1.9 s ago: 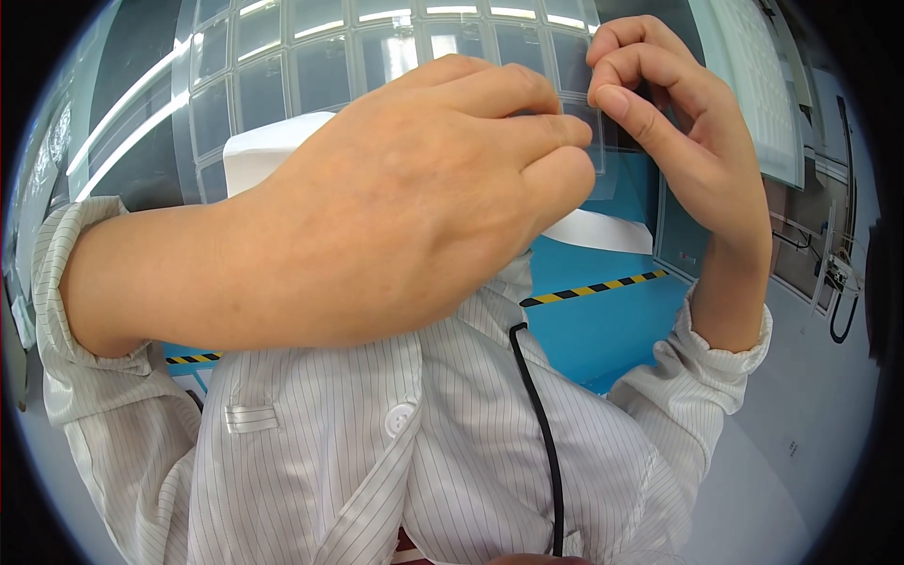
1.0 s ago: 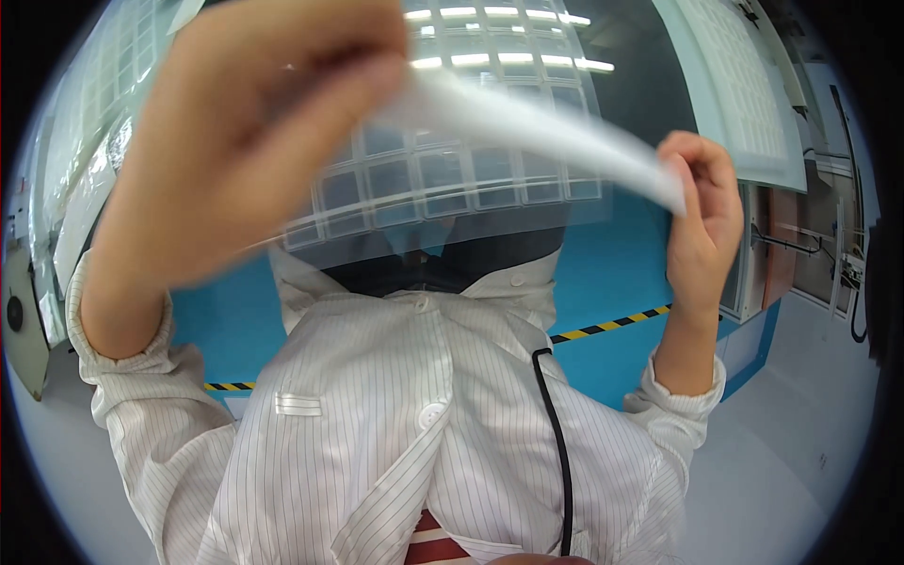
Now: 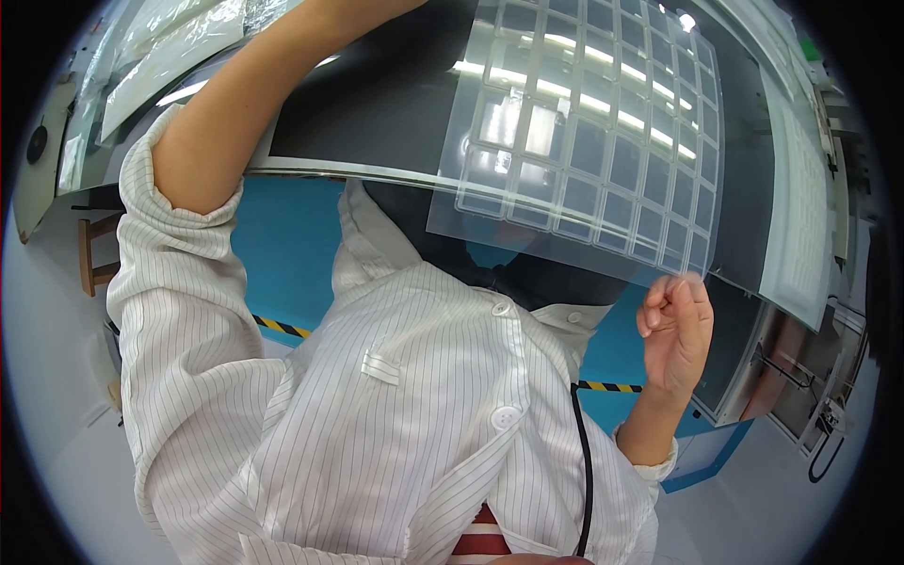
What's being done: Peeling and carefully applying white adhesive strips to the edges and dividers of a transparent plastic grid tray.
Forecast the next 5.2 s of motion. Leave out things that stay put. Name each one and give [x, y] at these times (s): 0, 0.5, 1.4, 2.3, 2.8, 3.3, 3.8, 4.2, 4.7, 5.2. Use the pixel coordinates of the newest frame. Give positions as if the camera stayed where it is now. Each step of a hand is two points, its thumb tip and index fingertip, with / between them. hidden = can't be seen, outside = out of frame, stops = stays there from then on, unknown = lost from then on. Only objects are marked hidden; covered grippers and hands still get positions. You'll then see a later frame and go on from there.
transparent plastic grid tray: [590, 124] [624, 178] [635, 152] [625, 149] [621, 150] [624, 148] [633, 151] [628, 161] [622, 150] [660, 157]
right hand: [687, 287]/[671, 291] [680, 346]/[676, 355] [682, 341]/[679, 347] [683, 338]/[681, 345] [706, 334]/[692, 283] [682, 324]/[682, 267] [678, 320]/[688, 266] [669, 321]/[679, 266] [670, 318]/[684, 265] [737, 301]/[744, 264]

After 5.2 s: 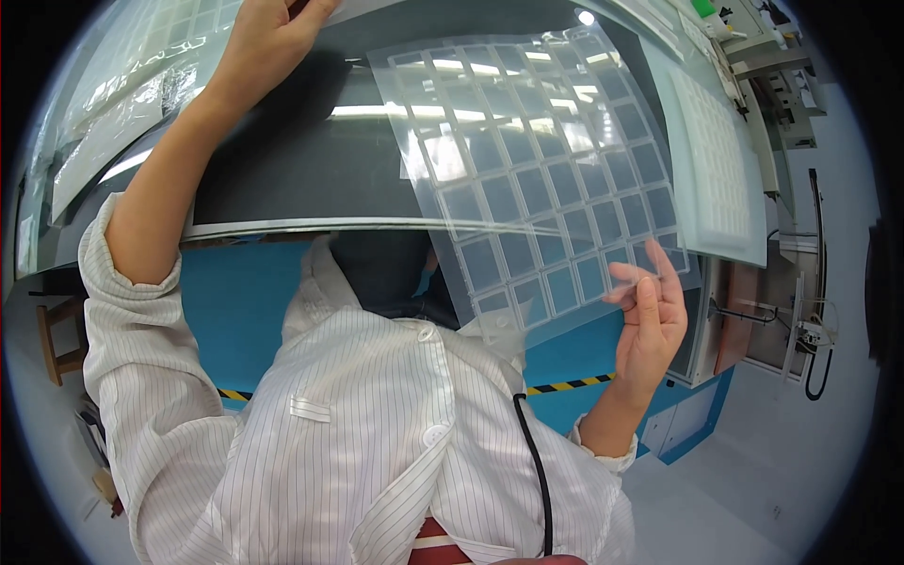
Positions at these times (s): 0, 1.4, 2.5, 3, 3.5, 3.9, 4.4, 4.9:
transparent plastic grid tray: [540, 169] [694, 153] [720, 167] stops
white adhesive backing strip: [364, 6] outside [383, 3] [392, 6] [395, 13] [400, 17] [397, 64] [382, 59]
left hand: outside/[333, 0] [318, 1]/[316, 12] [360, 2]/[356, 3] [368, 5]/[365, 7] [369, 11]/[368, 14] [374, 15]/[373, 19] [411, 56]/[400, 51] [424, 67]/[432, 66]
right hand: [649, 278]/[652, 242] [745, 234]/[736, 227] unknown

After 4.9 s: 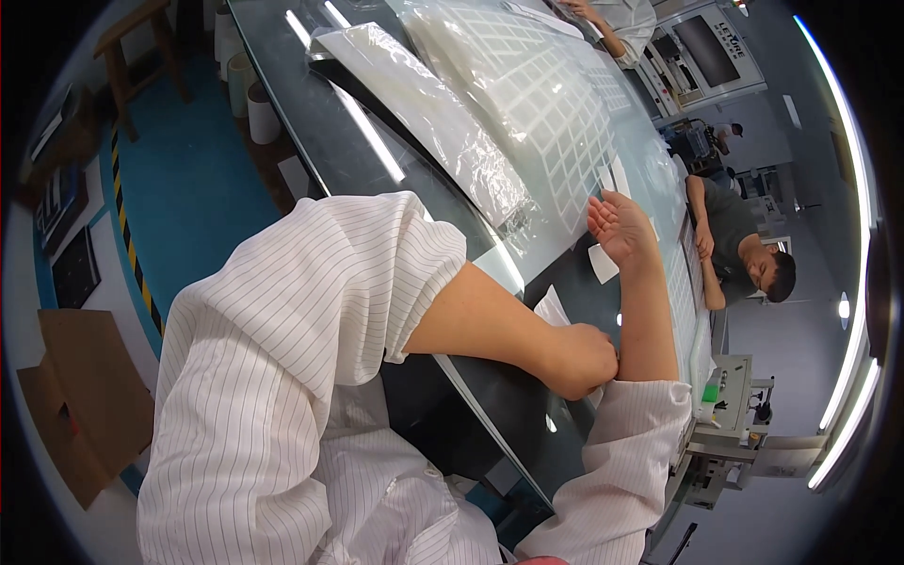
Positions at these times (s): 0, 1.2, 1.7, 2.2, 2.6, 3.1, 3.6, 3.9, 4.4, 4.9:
transparent plastic grid tray: [530, 120] [627, 437] [553, 448] [544, 443] [550, 428] [544, 419] [561, 433] stops
white adhesive backing strip: [572, 346] [597, 325] [604, 296] [612, 201] [627, 298] [622, 338] [608, 365] [603, 387] [616, 393] [602, 388]
left hand: [585, 383]/[584, 380] [603, 318]/[601, 311] [617, 256]/[614, 244] [612, 193]/[607, 177] [618, 279]/[615, 268] [604, 310]/[600, 305] [600, 347]/[601, 341] [597, 383]/[601, 378] [608, 391]/[617, 382] [597, 381]/[604, 375]
right hand: [604, 189]/[600, 196] [680, 461]/[671, 459] [584, 506]/[577, 503] [584, 503]/[579, 500] [592, 493]/[586, 490] [584, 491]/[585, 488] [618, 446]/[637, 435] [601, 403]/[615, 391] [614, 403]/[623, 399] [606, 403]/[615, 398]

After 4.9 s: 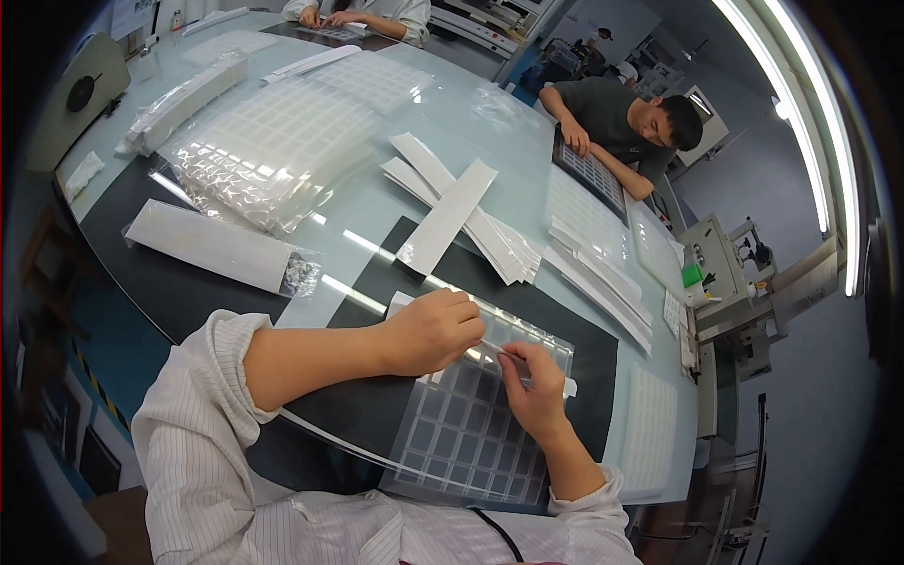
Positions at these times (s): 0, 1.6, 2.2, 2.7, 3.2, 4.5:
white adhesive backing strip: [483, 347] [496, 354] [490, 368] [495, 364] [486, 346] [476, 346]
left hand: [471, 344]/[472, 336] [468, 355]/[473, 332] [460, 362]/[457, 353] [463, 368]/[467, 345] [456, 345]/[454, 335] [455, 341]/[451, 336]
right hand: [503, 357]/[508, 349] [519, 361]/[526, 353] [497, 380]/[507, 357] [509, 370]/[515, 361] [472, 347]/[478, 337] [498, 347]/[501, 337]

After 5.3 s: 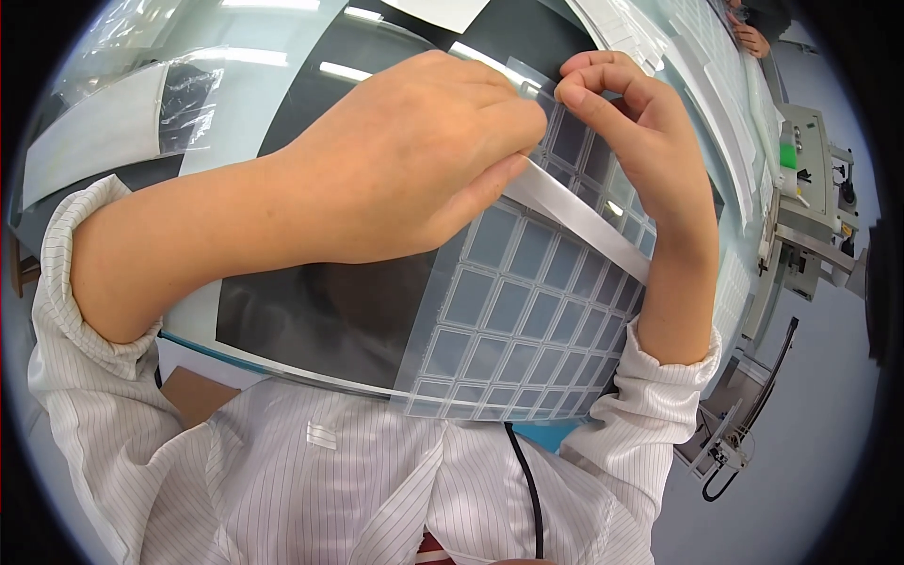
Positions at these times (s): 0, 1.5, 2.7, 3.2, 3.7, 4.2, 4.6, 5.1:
white adhesive backing strip: [544, 191] [537, 199] [542, 195] [547, 166] [541, 249] [539, 249] [541, 246] [546, 253]
left hand: [492, 155]/[503, 148] [498, 157]/[514, 148] [494, 160]/[523, 145] [499, 136]/[495, 128] [471, 220]/[491, 214] [463, 222]/[485, 213] [461, 222]/[483, 215] [459, 230]/[485, 216]
right hand: [564, 93]/[560, 94] [565, 90]/[558, 94] [544, 78]/[560, 70] [588, 168]/[594, 158] [549, 148]/[550, 146] [539, 144]/[541, 138] [536, 149]/[544, 141] [532, 141]/[545, 136]

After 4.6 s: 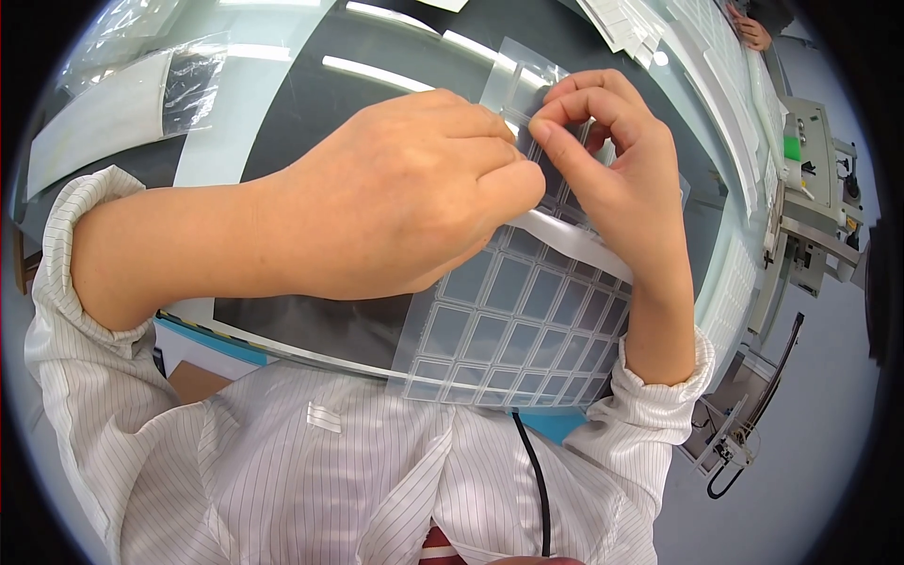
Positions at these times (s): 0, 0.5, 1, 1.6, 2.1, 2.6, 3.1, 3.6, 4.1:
white adhesive backing strip: [544, 226] [549, 233] [546, 232] [544, 230] [542, 228] [539, 205] [549, 223] [560, 237] [574, 234]
left hand: [462, 202]/[484, 193] [459, 210]/[486, 194] [461, 211]/[483, 196] [472, 209]/[497, 192] [460, 207]/[480, 196] [484, 171]/[497, 164] [493, 199]/[500, 192] [510, 201]/[515, 199] [517, 198]/[522, 197]
right hand: [537, 129]/[546, 121] [533, 121]/[546, 116] [542, 118]/[543, 121] [546, 120]/[550, 120] [529, 117]/[546, 106] [559, 199]/[561, 184] [600, 169]/[600, 165] [574, 151]/[577, 152] [580, 154]/[589, 154]

